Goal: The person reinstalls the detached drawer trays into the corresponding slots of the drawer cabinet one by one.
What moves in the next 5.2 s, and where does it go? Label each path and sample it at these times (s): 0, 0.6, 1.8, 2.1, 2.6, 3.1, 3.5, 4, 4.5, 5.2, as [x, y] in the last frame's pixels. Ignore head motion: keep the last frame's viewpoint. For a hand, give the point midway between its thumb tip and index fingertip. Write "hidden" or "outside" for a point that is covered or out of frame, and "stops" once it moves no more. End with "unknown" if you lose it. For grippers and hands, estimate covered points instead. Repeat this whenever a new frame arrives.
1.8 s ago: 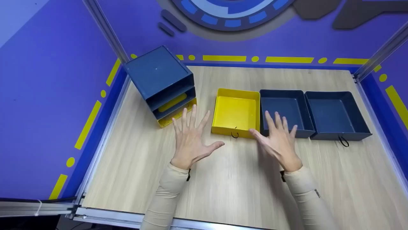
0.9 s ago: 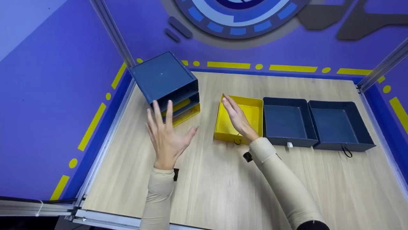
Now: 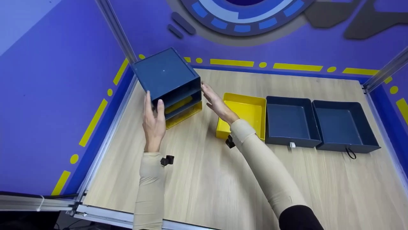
blue and yellow drawer cabinet: [171, 86] [171, 87] [172, 102] stops
yellow drawer tray: [243, 116] [243, 116] [243, 116] [243, 116] [242, 117] [242, 117] [243, 117] [241, 117] [242, 117] [234, 129]
left hand: [158, 99] [167, 106] [166, 115] stops
right hand: [205, 87] [207, 89] [223, 119] [237, 132] [239, 139] [238, 138] [240, 137] [245, 136] [247, 140] [243, 152]

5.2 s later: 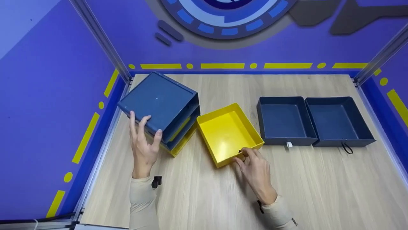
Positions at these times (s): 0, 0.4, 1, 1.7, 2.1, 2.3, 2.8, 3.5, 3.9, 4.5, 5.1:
yellow drawer tray: [229, 134] [226, 138] [214, 148] [206, 149] [206, 148] [205, 149] [203, 151] [200, 148] [198, 145] stops
right hand: [240, 157] [237, 160] [229, 169] [221, 169] [220, 167] [220, 169] [221, 170] [217, 164] [214, 162] stops

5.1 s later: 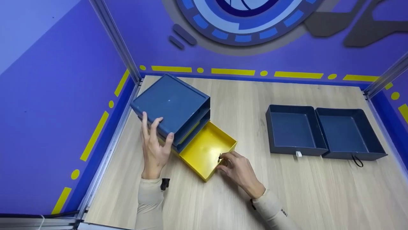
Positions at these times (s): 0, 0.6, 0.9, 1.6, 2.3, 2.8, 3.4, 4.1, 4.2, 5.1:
yellow drawer tray: [205, 149] [205, 148] [203, 146] [201, 145] [199, 144] [199, 143] [197, 143] [196, 142] stops
right hand: [221, 165] [220, 164] [218, 162] [215, 158] [211, 154] [208, 152] [204, 149] [203, 147] [202, 148] [196, 148]

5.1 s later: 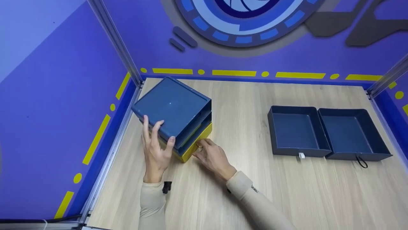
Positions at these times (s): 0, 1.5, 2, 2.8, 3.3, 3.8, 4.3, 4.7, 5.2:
right hand: [198, 151] [221, 145] [234, 141] [264, 143] [289, 144] [298, 150] stops

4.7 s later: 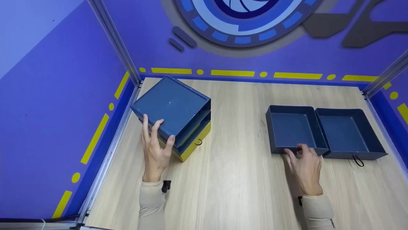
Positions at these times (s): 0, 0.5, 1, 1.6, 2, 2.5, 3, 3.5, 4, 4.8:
blue drawer tray with white tab: [296, 130] [296, 130] [290, 130] [282, 130] [265, 131] [244, 139] [228, 145] [219, 152] [211, 148] [201, 139]
right hand: [293, 150] [294, 149] [291, 151] [287, 154] [274, 158] [258, 164] [243, 173] [237, 177] [230, 172] [216, 157]

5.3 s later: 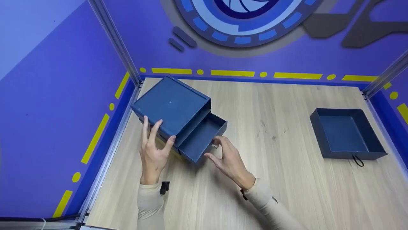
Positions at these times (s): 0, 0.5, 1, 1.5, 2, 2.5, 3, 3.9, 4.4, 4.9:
right hand: [211, 150] [210, 151] [204, 150] [199, 146] [198, 145] [206, 142] [233, 141] [285, 149] [316, 153] [347, 156]

